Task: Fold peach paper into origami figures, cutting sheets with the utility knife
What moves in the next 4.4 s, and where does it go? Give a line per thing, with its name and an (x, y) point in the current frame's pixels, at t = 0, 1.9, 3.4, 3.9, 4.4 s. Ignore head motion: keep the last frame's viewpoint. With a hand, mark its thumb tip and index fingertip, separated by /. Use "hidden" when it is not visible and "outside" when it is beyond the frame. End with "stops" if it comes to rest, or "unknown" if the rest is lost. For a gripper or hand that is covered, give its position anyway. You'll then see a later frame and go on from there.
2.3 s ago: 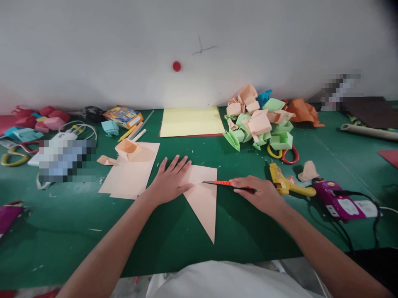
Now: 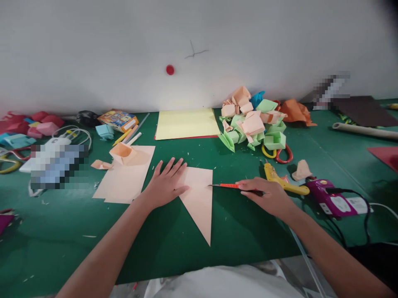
orange utility knife: (235, 186) (253, 170) hidden (234, 172) (226, 179)
left hand: (188, 185)/(187, 164) (205, 210)/(215, 194) (185, 187)/(191, 176) (186, 187)/(194, 178) (188, 190)/(197, 182)
right hand: (245, 190)/(239, 187) (261, 175)/(260, 172) unknown

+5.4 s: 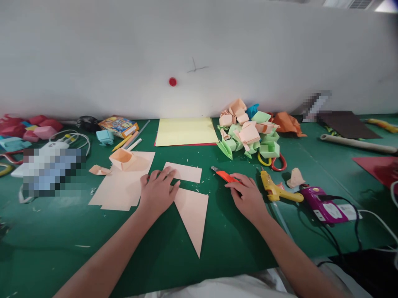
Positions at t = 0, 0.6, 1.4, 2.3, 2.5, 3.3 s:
folded peach paper: (192, 213) (192, 213) (193, 213) (200, 208) (203, 209) (199, 224)
peach paper strip: (183, 172) (186, 155) stops
left hand: (177, 182)/(178, 173) (183, 169)/(180, 158) (173, 209)/(186, 186) (173, 200)/(183, 190) (175, 208)/(183, 193) (179, 192)/(183, 199)
right hand: (234, 188)/(226, 186) (235, 187)/(227, 186) (235, 186)/(227, 185) (237, 186)/(229, 183) (236, 187)/(228, 184) (233, 197)/(224, 193)

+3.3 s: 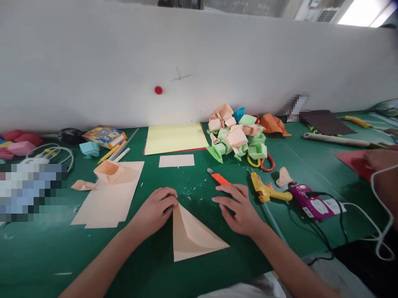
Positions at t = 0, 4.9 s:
folded peach paper: (192, 235) (187, 202)
right hand: (225, 204)/(214, 201) (192, 214)/(181, 206)

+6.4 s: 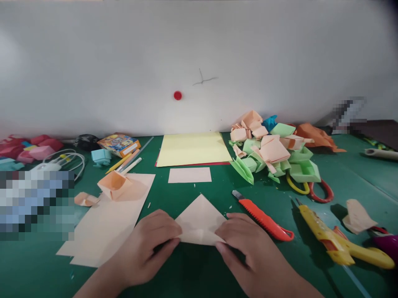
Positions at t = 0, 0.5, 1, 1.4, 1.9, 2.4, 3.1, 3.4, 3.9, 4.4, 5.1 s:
left hand: (174, 236)/(185, 240) (176, 233)/(194, 220) (187, 240)/(204, 229) (187, 242)/(203, 232) (190, 245)/(204, 223) (190, 240)/(203, 225) (192, 256)/(201, 234) (196, 266)/(201, 238) (197, 267)/(201, 239) (182, 260)/(198, 239) (178, 261)/(196, 239)
right hand: (221, 242)/(214, 250) (218, 224)/(210, 210) (213, 223)/(207, 220) (209, 226)/(199, 211) (203, 229)/(198, 208) (204, 227)/(198, 207) (205, 229)/(199, 209) (207, 229)/(199, 209) stops

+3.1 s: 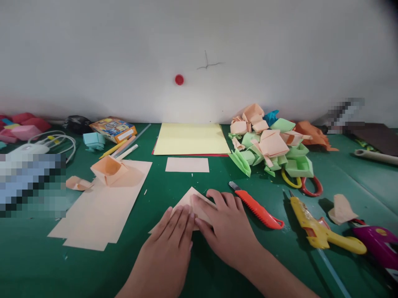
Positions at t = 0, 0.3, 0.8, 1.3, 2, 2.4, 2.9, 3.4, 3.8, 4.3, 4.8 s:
folded peach paper: (192, 213) (192, 213) (193, 215) (193, 216) (193, 215) (193, 214) (191, 215) (190, 216) (191, 216) (195, 206) (209, 216)
left hand: (186, 240)/(196, 220) (190, 250)/(196, 224) (191, 251)/(196, 225) (177, 244)/(193, 225) (173, 245)/(191, 225) (172, 244)/(190, 224) (187, 269)/(186, 228) (145, 266)/(149, 237) (149, 250)/(156, 228) (154, 230)/(161, 222) (187, 257)/(194, 261)
right hand: (201, 216)/(195, 197) (202, 216)/(196, 197) (201, 218)/(196, 198) (202, 219)/(197, 199) (202, 219)/(197, 199) (202, 218)/(197, 199) (202, 218)/(196, 197) (202, 219)/(196, 199) (202, 219)/(196, 199) (213, 212)/(207, 187) (233, 209)/(220, 213)

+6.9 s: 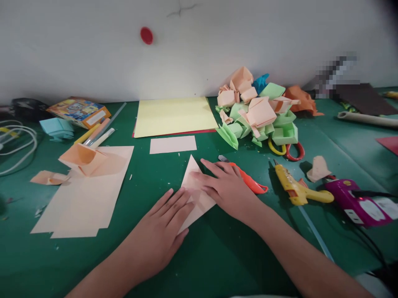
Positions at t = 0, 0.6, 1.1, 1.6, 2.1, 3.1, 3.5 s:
folded peach paper: (194, 198) (192, 190) (183, 187) (180, 189) (173, 198) (169, 202) (169, 202)
left hand: (185, 226)/(201, 202) (180, 223)/(194, 199) (174, 217)/(185, 194) (173, 212)/(184, 191) (162, 195)/(151, 174) (159, 197)/(148, 182) (161, 199)/(150, 181)
right hand: (205, 184)/(192, 174) (218, 184)/(201, 178) (210, 187)/(200, 179) (202, 191)/(199, 189) (201, 194)/(197, 191) (199, 199)/(191, 189) (199, 197)/(194, 199)

